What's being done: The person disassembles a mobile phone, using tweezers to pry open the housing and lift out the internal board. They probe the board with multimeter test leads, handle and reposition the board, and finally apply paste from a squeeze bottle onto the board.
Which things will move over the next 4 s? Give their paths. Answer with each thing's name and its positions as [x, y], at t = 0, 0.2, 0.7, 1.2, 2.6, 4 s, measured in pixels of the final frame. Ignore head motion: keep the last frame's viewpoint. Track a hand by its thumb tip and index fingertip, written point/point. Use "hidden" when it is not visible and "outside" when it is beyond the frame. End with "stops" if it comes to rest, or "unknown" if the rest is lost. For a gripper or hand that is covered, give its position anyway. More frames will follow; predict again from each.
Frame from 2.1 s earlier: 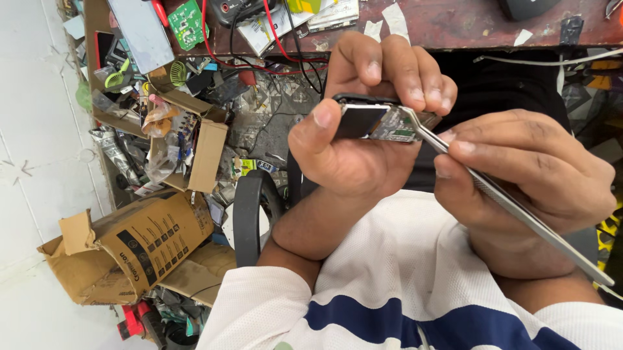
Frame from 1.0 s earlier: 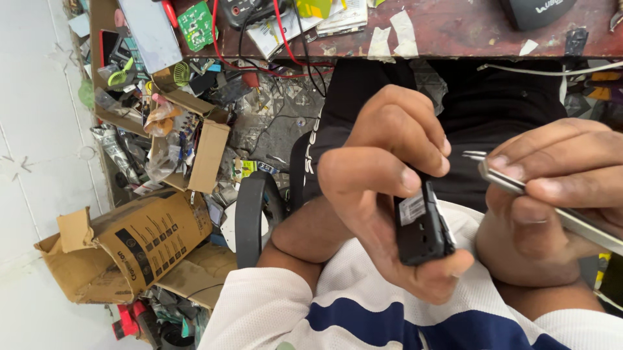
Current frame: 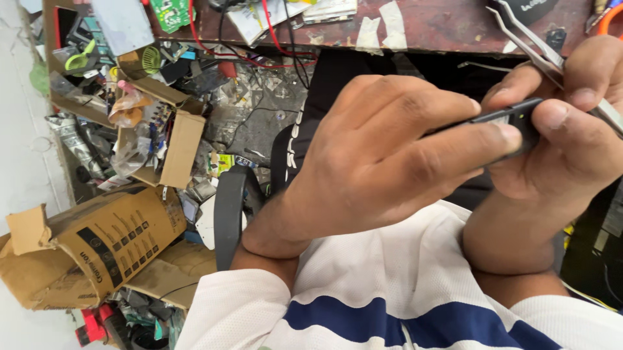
black mobile phone: [482, 121] [509, 116] [501, 106] [475, 105] [474, 44] [518, 51]
bent-tip metal tweezers: [569, 83] [603, 71] outside [613, 92] [572, 163] [583, 202]
green phone circuit board: hidden hidden hidden hidden [439, 85] [523, 92]
left hand: [455, 163]/[494, 135] [475, 153]/[519, 107] [483, 123]/[489, 74] [481, 108]/[481, 91] [419, 42]/[450, 56] [439, 52]/[470, 80]
right hand: [556, 112]/[577, 109] [577, 105]/[606, 85] [595, 74]/[619, 65] [526, 90]/[580, 89] [497, 88]/[544, 109] [597, 78]/[574, 74]

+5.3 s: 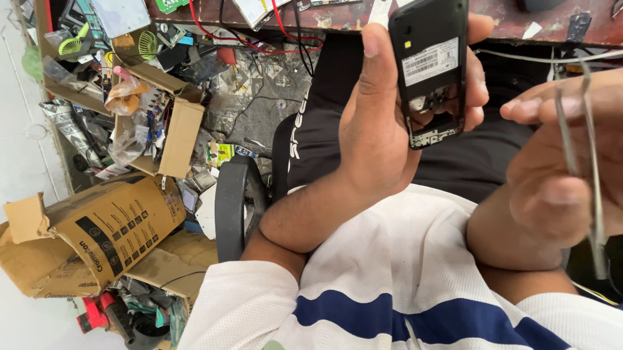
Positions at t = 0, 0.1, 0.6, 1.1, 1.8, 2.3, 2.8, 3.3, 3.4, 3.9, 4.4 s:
black mobile phone: [430, 72] [436, 72] [443, 80] [455, 79] [450, 76] [436, 81] [422, 64] [444, 78] [447, 80] [454, 86] [456, 84]
bent-tip metal tweezers: [584, 160] [573, 165] [566, 175] [557, 180] [555, 163] [545, 148] [560, 145] [558, 143] [559, 145] [582, 124] [577, 140]
left hand: [358, 41]/[466, 55] [360, 43]/[470, 50] [372, 64]/[487, 54] [385, 89]/[495, 68] [388, 87]/[495, 70] [393, 64]/[493, 68] [354, 67]/[466, 46] [406, 105]/[495, 49] [409, 110]/[497, 45] [420, 140]/[495, 42] [432, 140]/[493, 38]
right hand: [572, 187]/[569, 116] [559, 186]/[576, 136] [521, 159]/[553, 132] [494, 137]/[529, 129] [494, 131]/[520, 122] [484, 119]/[512, 115] [503, 135]/[540, 110] [497, 129]/[532, 101] [503, 122]/[528, 99] [525, 102]/[525, 105] [515, 125]/[524, 109]

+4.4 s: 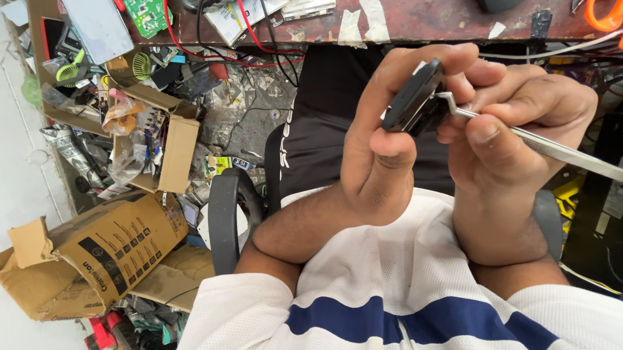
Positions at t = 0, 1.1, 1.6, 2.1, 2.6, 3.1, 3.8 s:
black mobile phone: [417, 99] [457, 129] [457, 117] [432, 102] [408, 92] [408, 91] [422, 111]
bent-tip metal tweezers: [540, 144] [549, 131] [536, 132] [507, 129] [477, 147] [475, 173] [517, 157]
left hand: [394, 155]/[452, 53] [458, 165]/[480, 73] [461, 151]/[476, 76] [428, 131]/[437, 72] [396, 132]/[424, 83] [370, 125]/[427, 81] [397, 153]/[444, 82]
right hand: [482, 132]/[490, 117] [478, 109]/[520, 113] [461, 100]/[523, 97] [447, 108]/[493, 110] [408, 140]/[457, 152] [378, 157]/[435, 176] [423, 135]/[500, 129]

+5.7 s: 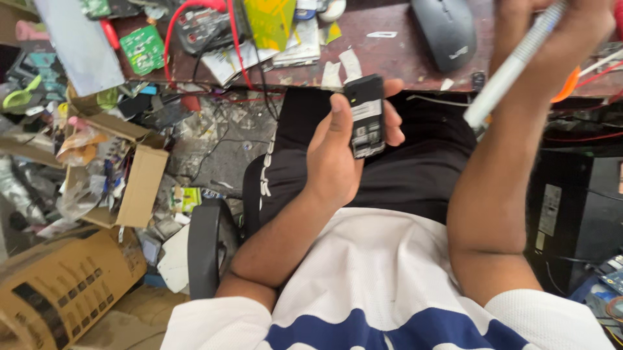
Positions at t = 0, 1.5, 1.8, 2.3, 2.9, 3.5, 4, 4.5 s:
black mobile phone: [366, 117] [430, 95] [468, 86] [459, 85] [454, 100] [417, 99] [431, 167] [432, 177]
bent-tip metal tweezers: hidden [509, 148] [542, 133] [522, 136] [511, 121] [512, 144] [513, 223] [540, 247]
green phone circuit board: hidden hidden hidden [485, 71] [463, 80] [443, 124] [417, 211] [410, 223]
left hand: [331, 101]/[392, 88] [360, 81]/[373, 78] [411, 124]/[395, 113] [425, 141]/[403, 128] [455, 140]/[453, 102] [385, 117]/[413, 112] [392, 180]/[421, 170] [387, 187]/[406, 181]

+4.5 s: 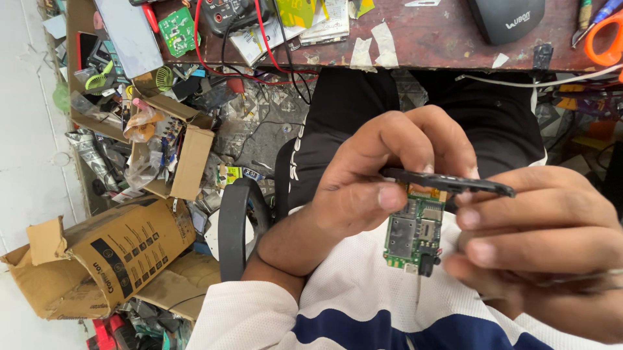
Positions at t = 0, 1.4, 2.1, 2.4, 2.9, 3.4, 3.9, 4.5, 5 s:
black mobile phone: [446, 182] [400, 139] [428, 178] [434, 188] [399, 185] [395, 164] [401, 178] [408, 174] [411, 171]
bent-tip metal tweezers: [574, 279] [555, 219] [551, 226] [552, 219] [541, 219] [540, 199] [546, 214] [541, 173] [541, 166]
green phone circuit board: [415, 231] [409, 202] [440, 226] [449, 235] [410, 227] [404, 213] [417, 214] [402, 223] [396, 223]
left hand: [390, 190]/[417, 183] [378, 161]/[387, 155] [397, 198]/[408, 175] [409, 200]/[402, 186] [385, 196]/[377, 183] [374, 177]/[382, 167] [384, 190]/[384, 173] [382, 181]/[384, 174] [378, 182]/[384, 172]
right hand: [422, 277]/[485, 280] [522, 211]/[541, 177] [491, 210]/[514, 182] [473, 213]/[499, 177] [473, 207]/[485, 182] [479, 193]/[485, 168] [467, 190]/[476, 173] [490, 182]/[483, 172] [495, 177]/[484, 164]

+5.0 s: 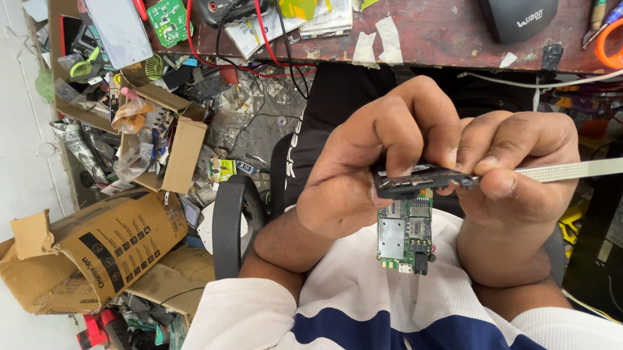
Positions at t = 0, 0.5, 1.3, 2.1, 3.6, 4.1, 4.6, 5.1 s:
black mobile phone: [421, 180] [419, 174] [422, 149] [428, 138] [388, 102] [395, 140] [392, 155] [389, 159]
bent-tip metal tweezers: [550, 173] [549, 169] [548, 151] [549, 151] [544, 204] [549, 206] [551, 220] [537, 227]
green phone circuit board: [405, 233] [398, 228] [408, 213] [433, 202] [410, 60] [444, 130] [425, 146] [413, 145]
left hand: [386, 191]/[392, 180] [381, 185]/[390, 173] [392, 168]/[394, 159] [387, 174]/[398, 157] [392, 140]/[395, 123] [422, 184]/[421, 146] [437, 176]/[415, 106] [448, 186]/[433, 167]
right hand: [502, 183]/[491, 169] [498, 179]/[487, 169] [499, 160]/[487, 156] [502, 152]/[503, 144] [479, 180]/[503, 167] [475, 178]/[497, 178] [464, 179]/[494, 178] [445, 174]/[482, 183]

